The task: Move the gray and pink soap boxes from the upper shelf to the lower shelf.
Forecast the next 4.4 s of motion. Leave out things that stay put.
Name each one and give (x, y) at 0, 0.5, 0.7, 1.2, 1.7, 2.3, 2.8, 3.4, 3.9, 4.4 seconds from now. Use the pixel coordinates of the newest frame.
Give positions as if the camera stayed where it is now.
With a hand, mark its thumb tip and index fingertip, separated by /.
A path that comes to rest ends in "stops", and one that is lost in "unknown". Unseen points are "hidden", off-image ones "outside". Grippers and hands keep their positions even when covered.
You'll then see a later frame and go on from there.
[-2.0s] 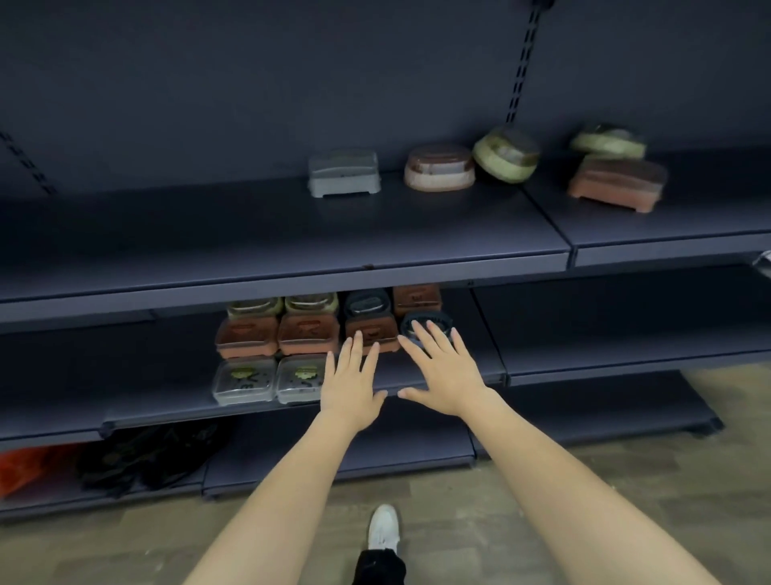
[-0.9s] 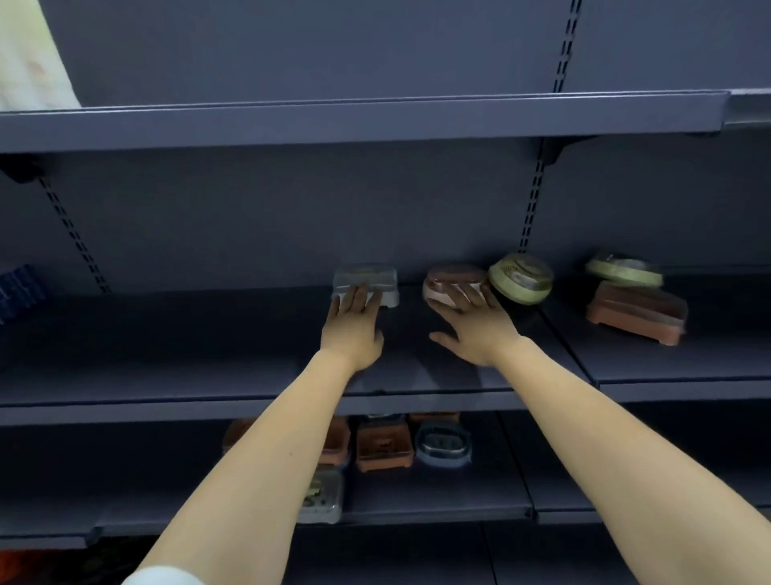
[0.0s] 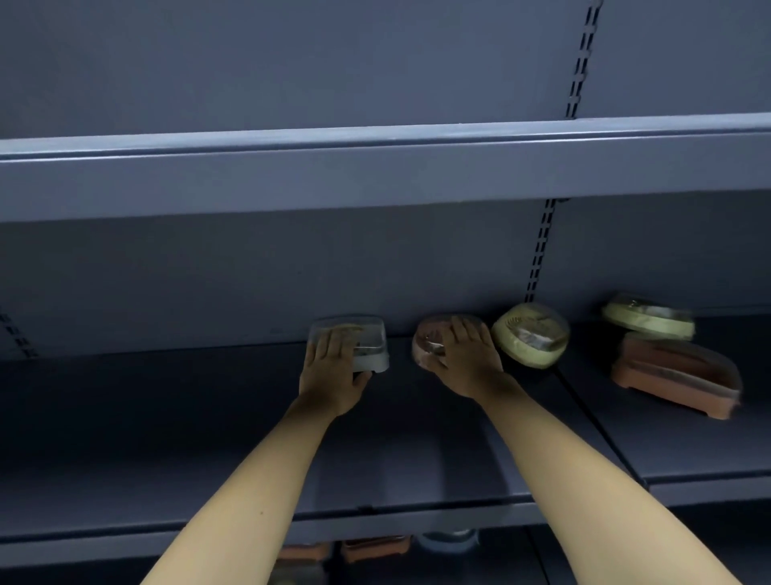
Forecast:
gray square soap box: (351, 343) (346, 390) (346, 420) (349, 441) (349, 440) (345, 534) outside outside outside (382, 583)
pink oval soap box: (448, 340) (442, 389) (450, 421) (448, 444) (446, 444) (457, 540) outside outside outside (452, 579)
left hand: (370, 366)/(354, 324) (367, 422)/(353, 365) (369, 461)/(349, 396) (373, 496)/(348, 387) (367, 486)/(351, 401) outside/(341, 485) outside outside/(385, 577) outside/(387, 557) outside/(383, 547)
right hand: (428, 353)/(442, 317) (418, 412)/(429, 360) (424, 444)/(434, 387) (432, 497)/(429, 395) (416, 479)/(421, 401) outside/(433, 485) outside outside outside/(446, 578) outside/(435, 544)

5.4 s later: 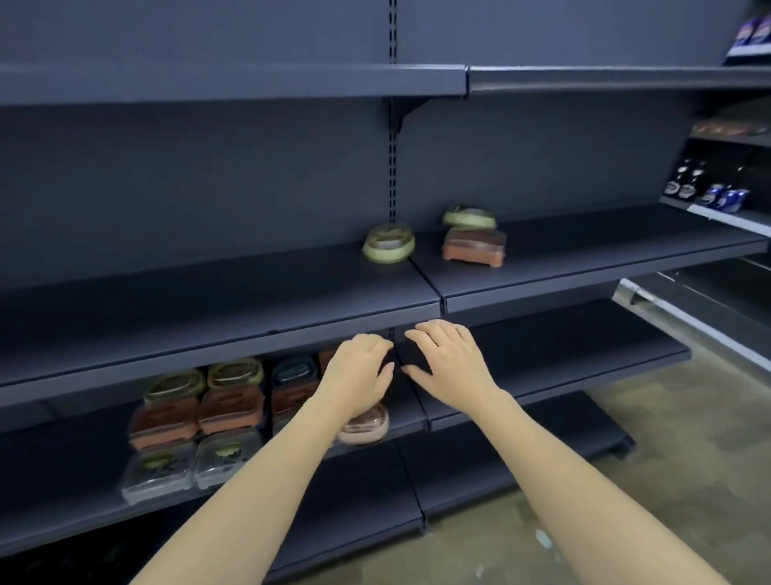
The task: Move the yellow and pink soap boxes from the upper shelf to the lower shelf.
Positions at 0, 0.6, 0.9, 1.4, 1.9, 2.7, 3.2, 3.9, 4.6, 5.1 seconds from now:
yellow oval soap box: (389, 244) (389, 244) (393, 243) (386, 246) (386, 250) (403, 282) (407, 308) (429, 390) (421, 398) (413, 384)
pink square soap box: (475, 246) (475, 246) (473, 248) (465, 253) (460, 255) (457, 270) (468, 293) (485, 377) (463, 385) (452, 374)
left hand: (393, 359)/(392, 336) (413, 262)/(400, 244) (416, 244)/(395, 225) (425, 237)/(394, 207) (423, 251)/(398, 231) (434, 287)/(412, 249) (434, 321)/(412, 271) (450, 408)/(430, 355) (437, 406)/(422, 373) (427, 393)/(413, 361)
right hand: (407, 374)/(412, 339) (449, 286)/(447, 259) (454, 264)/(449, 242) (456, 254)/(457, 218) (461, 256)/(454, 227) (469, 279)/(451, 245) (479, 311)/(463, 270) (489, 396)/(470, 360) (461, 399)/(448, 372) (447, 389)/(438, 364)

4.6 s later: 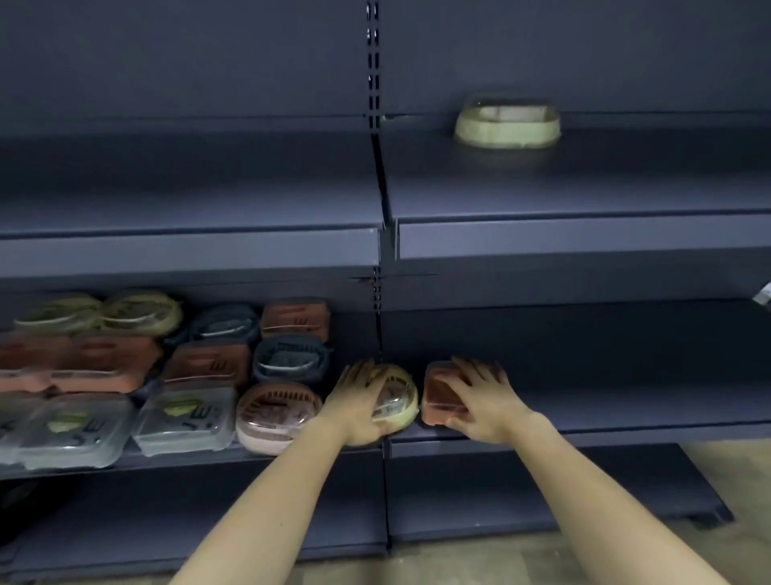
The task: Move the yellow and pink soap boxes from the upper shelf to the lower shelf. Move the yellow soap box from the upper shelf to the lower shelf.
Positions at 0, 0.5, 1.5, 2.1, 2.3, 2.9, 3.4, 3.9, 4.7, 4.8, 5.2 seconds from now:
yellow oval soap box: (381, 402) (378, 375) (362, 347) stops
pink square soap box: (457, 393) (446, 371) (437, 350) stops
yellow oval soap box: (507, 124) (507, 124) (507, 124) (507, 124) (507, 124) (499, 131) (498, 141) (516, 165) (490, 360) (468, 385) (419, 429)
left hand: (400, 422)/(391, 361) (395, 395)/(387, 340) (420, 377)/(425, 322) (494, 236)/(495, 162) (474, 141)/(469, 77) (390, 138)/(367, 139) (384, 111)/(366, 75) (367, 172)/(348, 142) (319, 413)/(313, 350) (301, 439)/(297, 380) (283, 440)/(279, 394)
right hand: (444, 418)/(435, 369) (431, 394)/(426, 351) (440, 379)/(427, 327) (542, 239)/(549, 216) (541, 176)/(536, 131) (491, 143)/(485, 74) (482, 137)/(477, 88) (504, 152)/(491, 96) (486, 435)/(475, 313) (462, 456)/(449, 337) (401, 470)/(395, 386)

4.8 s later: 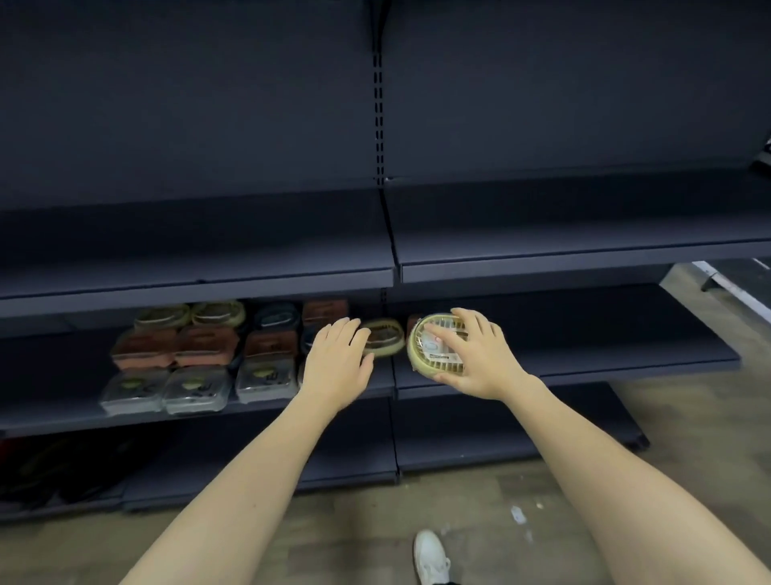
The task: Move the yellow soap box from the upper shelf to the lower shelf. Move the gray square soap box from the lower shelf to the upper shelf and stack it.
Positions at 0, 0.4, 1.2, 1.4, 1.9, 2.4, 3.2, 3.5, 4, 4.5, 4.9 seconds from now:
yellow oval soap box: (441, 345) (415, 373) (394, 366) (390, 357) (388, 345) stops
left hand: (362, 369)/(358, 343) (348, 375)/(343, 353) (352, 375)/(348, 364) (355, 379)/(348, 362) (355, 373)/(342, 360) (291, 370)/(277, 345) (226, 434)/(202, 406) (164, 432)/(147, 403) (55, 430)/(50, 397) (79, 420)/(81, 388) (123, 405)/(120, 373)
right hand: (435, 372)/(428, 321) (407, 389)/(402, 348) (388, 381)/(382, 351) (385, 372)/(380, 341) (376, 366)/(373, 326) (331, 396)/(325, 342) (308, 437)/(302, 381) (249, 440)/(249, 386) (143, 439)/(158, 386) (147, 425)/(159, 375) (164, 410)/(167, 366)

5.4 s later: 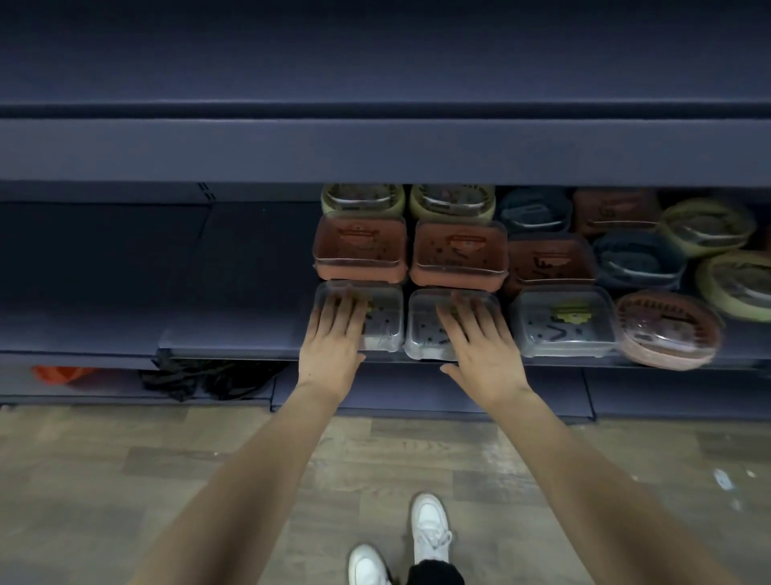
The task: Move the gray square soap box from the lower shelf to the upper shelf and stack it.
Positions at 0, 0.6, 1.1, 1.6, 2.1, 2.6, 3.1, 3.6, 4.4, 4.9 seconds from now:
gray square soap box: (358, 317) (352, 329) (317, 366) (180, 39) outside outside outside outside outside outside
gray square soap box: (453, 324) (452, 337) (512, 372) outside outside outside outside outside outside outside
left hand: (356, 370)/(354, 304) (344, 391)/(345, 324) (339, 421)/(316, 303) (201, 375)/outside (184, 67)/outside outside outside outside outside outside
right hand: (454, 389)/(451, 319) (457, 400)/(451, 322) (488, 413)/(502, 303) unknown

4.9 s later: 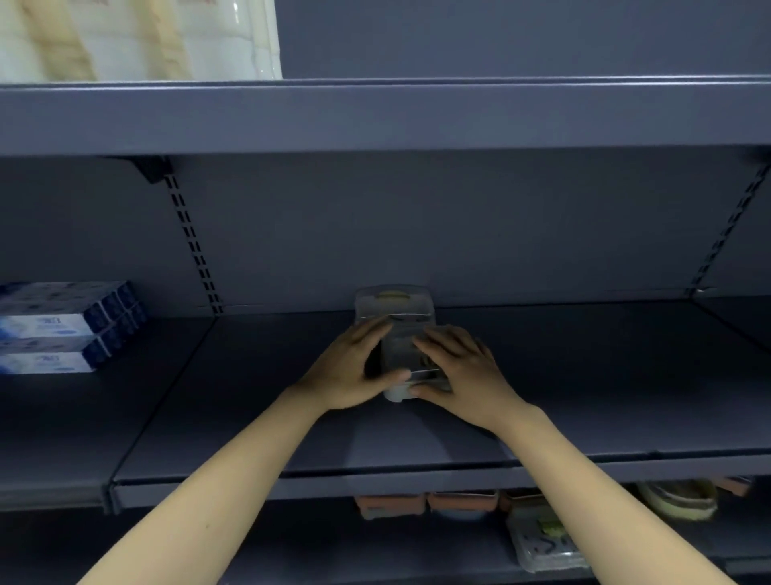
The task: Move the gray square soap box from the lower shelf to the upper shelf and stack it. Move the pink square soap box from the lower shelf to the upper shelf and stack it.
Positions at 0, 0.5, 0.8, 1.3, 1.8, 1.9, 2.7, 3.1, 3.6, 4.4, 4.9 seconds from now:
gray square soap box: (423, 364) (413, 351) (399, 307) (396, 291) stops
pink square soap box: (392, 504) (392, 504) (392, 504) (392, 504) (392, 504) (392, 504) (392, 504) (392, 504) (392, 504) (396, 489) (396, 536)
pink square soap box: (463, 501) (463, 501) (463, 501) (463, 501) (463, 501) (463, 501) (463, 501) (463, 501) (463, 501) (460, 485) (484, 531)
left hand: (414, 374)/(394, 316) (410, 375)/(385, 314) (392, 323)/(368, 268) (396, 310)/(388, 262) (395, 320)/(384, 264) (398, 334)/(384, 284) (441, 552)/(407, 491) outside/(426, 548) (420, 538)/(405, 480) (395, 495)/(387, 454) outside/(381, 530)
right hand: (408, 386)/(411, 332) (422, 377)/(417, 325) (408, 322)/(404, 276) (403, 303)/(399, 262) (406, 311)/(415, 260) (407, 331)/(420, 282) (470, 550)/(476, 491) outside/(492, 542) (467, 539)/(462, 486) (456, 505)/(448, 461) outside/(477, 526)

